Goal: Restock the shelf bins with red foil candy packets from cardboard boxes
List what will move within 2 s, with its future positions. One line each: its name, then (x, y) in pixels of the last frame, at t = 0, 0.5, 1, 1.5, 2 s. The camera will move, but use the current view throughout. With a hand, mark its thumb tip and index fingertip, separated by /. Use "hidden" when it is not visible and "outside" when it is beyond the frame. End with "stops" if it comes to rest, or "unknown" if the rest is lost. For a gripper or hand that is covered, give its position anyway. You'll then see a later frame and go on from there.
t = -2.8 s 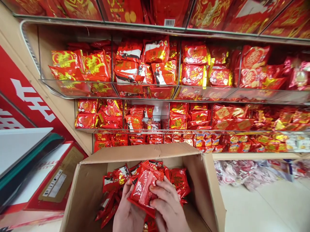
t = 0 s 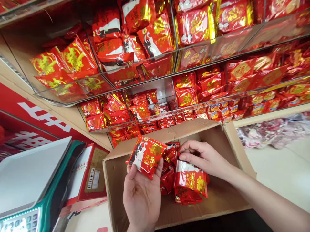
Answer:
red foil candy packet with wedding couple: (146, 156) (145, 156) (159, 156) stops
red foil candy packet with white band: (191, 178) (185, 189) (186, 180) (200, 167) (194, 175)
left hand: (132, 167)/(134, 163) (133, 169)/(133, 168) (149, 163)/(150, 157) (148, 164)/(147, 160) (149, 166)/(147, 164)
right hand: (179, 157)/(181, 158) (173, 164)/(170, 157) (177, 158)/(176, 154) (192, 146)/(192, 145) (184, 154)/(186, 154)

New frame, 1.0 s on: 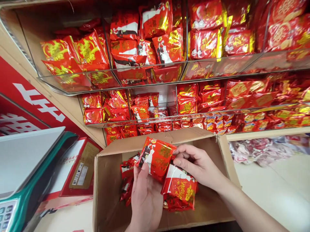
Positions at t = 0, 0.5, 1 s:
red foil candy packet with white band: (180, 184) (194, 173) (188, 180)
left hand: (146, 163)/(147, 158) (144, 164)/(143, 160) (146, 166)/(143, 163)
right hand: (174, 161)/(173, 158) (190, 152)/(189, 151) (181, 159)/(182, 159)

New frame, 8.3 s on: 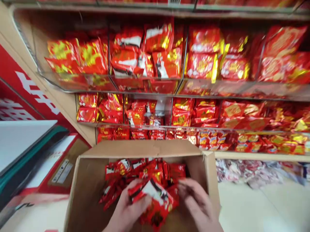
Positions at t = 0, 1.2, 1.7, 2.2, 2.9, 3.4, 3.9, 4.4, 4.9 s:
red foil candy packet with wedding couple: (153, 201) (140, 192) (128, 172) (116, 152) (117, 143) (117, 142) (129, 138) (149, 111) (151, 113)
red foil candy packet with white band: hidden (152, 194) (151, 173) (150, 153) (149, 112) (148, 110) (142, 111) hidden hidden
left hand: (148, 197)/(142, 183) (128, 190)/(138, 180) unknown
right hand: (176, 202)/(174, 184) (159, 196)/(158, 186) unknown

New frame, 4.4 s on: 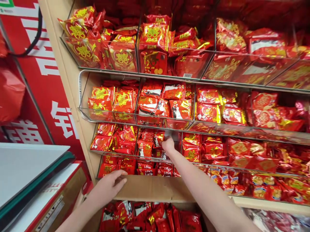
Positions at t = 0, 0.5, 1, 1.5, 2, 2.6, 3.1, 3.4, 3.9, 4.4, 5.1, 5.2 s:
red and gold foil candy packet: hidden hidden hidden hidden hidden (195, 228) (195, 228) (193, 222) (181, 226) (184, 223) outside outside
left hand: (125, 178)/(127, 177) (126, 178)/(128, 177) (130, 179)/(129, 178) (131, 181)/(130, 180) (134, 219)/(143, 211) outside/(162, 222) outside outside outside outside outside outside
right hand: (161, 141)/(164, 139) (157, 147)/(166, 136) (160, 147)/(160, 142) outside/(174, 207) outside/(173, 215) outside outside outside/(190, 216) outside outside outside outside

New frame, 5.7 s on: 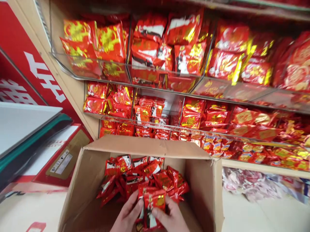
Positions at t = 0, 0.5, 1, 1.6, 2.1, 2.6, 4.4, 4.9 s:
bunch of red foil candy packets: (153, 206) (155, 205) (167, 197) (175, 193) (102, 202) (103, 195) hidden (154, 113)
red and gold foil candy packet: hidden (141, 188) (140, 183) (154, 182) hidden hidden hidden hidden
red and white foil candy packet: (140, 162) (140, 162) (140, 162) (140, 162) (136, 161) (131, 163) hidden hidden
left hand: (140, 199)/(141, 190) (138, 194)/(137, 174) (133, 180)/(133, 173) (157, 184)/(155, 174) (104, 197)/(104, 188) (100, 185)/(101, 183) (129, 139)/(130, 138) (129, 142)/(131, 140)
right hand: (153, 209)/(152, 196) (166, 193)/(162, 184) (173, 193)/(167, 189) (178, 189)/(174, 183) (128, 169)/(131, 163) (134, 164)/(135, 162) unknown

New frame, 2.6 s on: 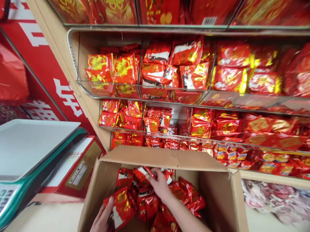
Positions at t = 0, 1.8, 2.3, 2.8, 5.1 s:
bunch of red foil candy packets: (119, 208) hidden (164, 123) (164, 121) (166, 123)
left hand: (116, 197)/(116, 195) (142, 150)/(143, 149) (142, 153)/(143, 151) (146, 130)/(157, 124) (158, 123)/(162, 111)

